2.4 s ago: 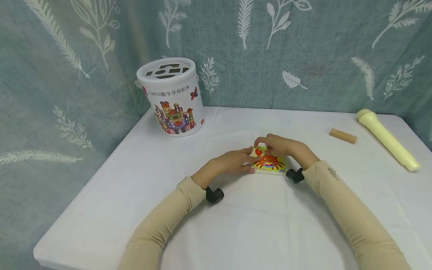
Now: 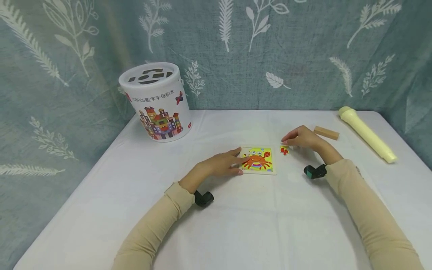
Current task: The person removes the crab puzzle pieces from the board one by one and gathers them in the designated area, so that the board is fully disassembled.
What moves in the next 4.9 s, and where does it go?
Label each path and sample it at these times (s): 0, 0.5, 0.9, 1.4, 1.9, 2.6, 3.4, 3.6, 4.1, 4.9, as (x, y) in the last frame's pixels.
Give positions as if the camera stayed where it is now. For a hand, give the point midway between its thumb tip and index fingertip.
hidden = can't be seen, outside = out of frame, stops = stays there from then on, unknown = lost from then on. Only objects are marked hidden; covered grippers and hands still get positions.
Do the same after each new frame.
puzzle piece with crab eyes: (257, 152) (257, 152) (256, 151) (256, 149) (257, 149) (296, 143) (299, 149) stops
right hand: (272, 141) (245, 150) (243, 152) (243, 151) (247, 144) (283, 138) (289, 144) (283, 142) (255, 151) (254, 153)

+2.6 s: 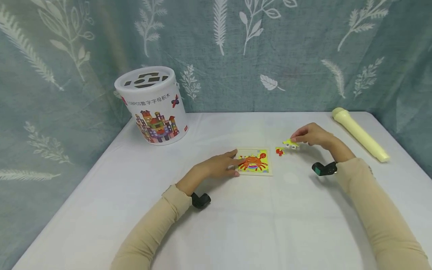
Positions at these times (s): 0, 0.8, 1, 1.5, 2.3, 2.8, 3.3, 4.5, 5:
puzzle piece with red crab claw: (263, 154) (263, 154) (263, 154) (263, 154) (263, 153) (264, 153) (284, 141) (313, 152) (313, 152)
right hand: (279, 140) (285, 146) (279, 143) (251, 152) (250, 155) (253, 146) (274, 135) (276, 143) (239, 155)

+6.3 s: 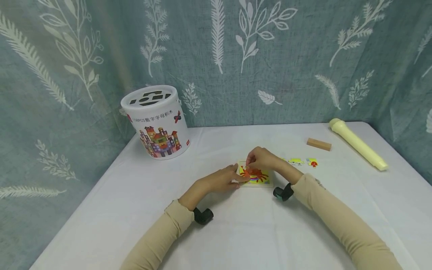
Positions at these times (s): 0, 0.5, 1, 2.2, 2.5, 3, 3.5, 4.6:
puzzle piece with crab side and legs: (248, 170) (274, 161) (286, 172) stops
puzzle piece with orange crab body: (255, 173) (255, 173) (255, 173) (255, 173) (255, 172) (255, 172) (256, 170) (298, 171)
right hand: (238, 166) (264, 158) (278, 168) (248, 167) (245, 169) (246, 168) (246, 165) (287, 163)

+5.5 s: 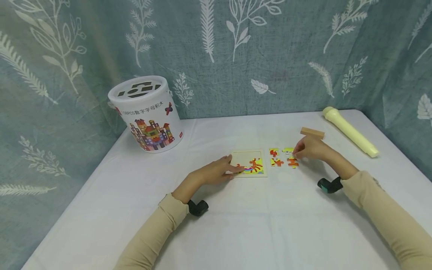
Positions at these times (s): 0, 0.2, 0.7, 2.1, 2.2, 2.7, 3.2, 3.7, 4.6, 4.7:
puzzle piece with crab side and legs: (257, 162) (257, 162) (257, 162) (257, 163) (257, 162) (266, 158) (301, 156) (308, 162) stops
right hand: (282, 155) (273, 155) (246, 161) (246, 156) (246, 156) (254, 152) (287, 150) (295, 156) (234, 163) (232, 165)

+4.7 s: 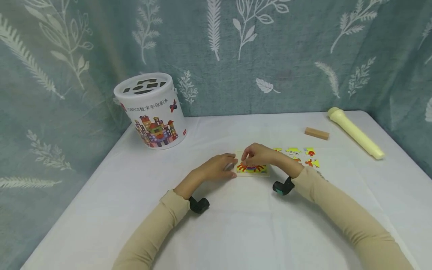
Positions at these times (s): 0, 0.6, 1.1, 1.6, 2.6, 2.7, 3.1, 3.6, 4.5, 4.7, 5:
corner puzzle piece with crab legs: (242, 168) (241, 167) (241, 167) (242, 165) (276, 160) (281, 163) (281, 174) stops
right hand: (235, 163) (234, 166) (234, 164) (233, 162) (265, 155) (270, 156) (271, 167) (270, 161) (240, 167) stops

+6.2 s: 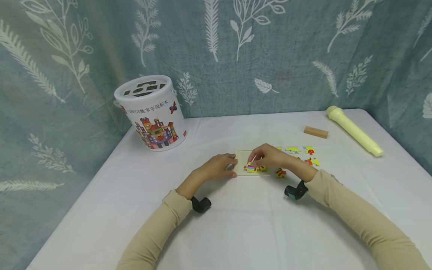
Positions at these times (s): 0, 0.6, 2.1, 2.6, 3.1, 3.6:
puzzle piece with rainbow stripes: (251, 167) (293, 167) (297, 176) stops
corner puzzle piece with crab legs: (261, 169) (261, 169) (261, 168) (260, 167) (261, 167) (270, 164)
right hand: (241, 163) (280, 161) (250, 168) (250, 167) (252, 161) (263, 156)

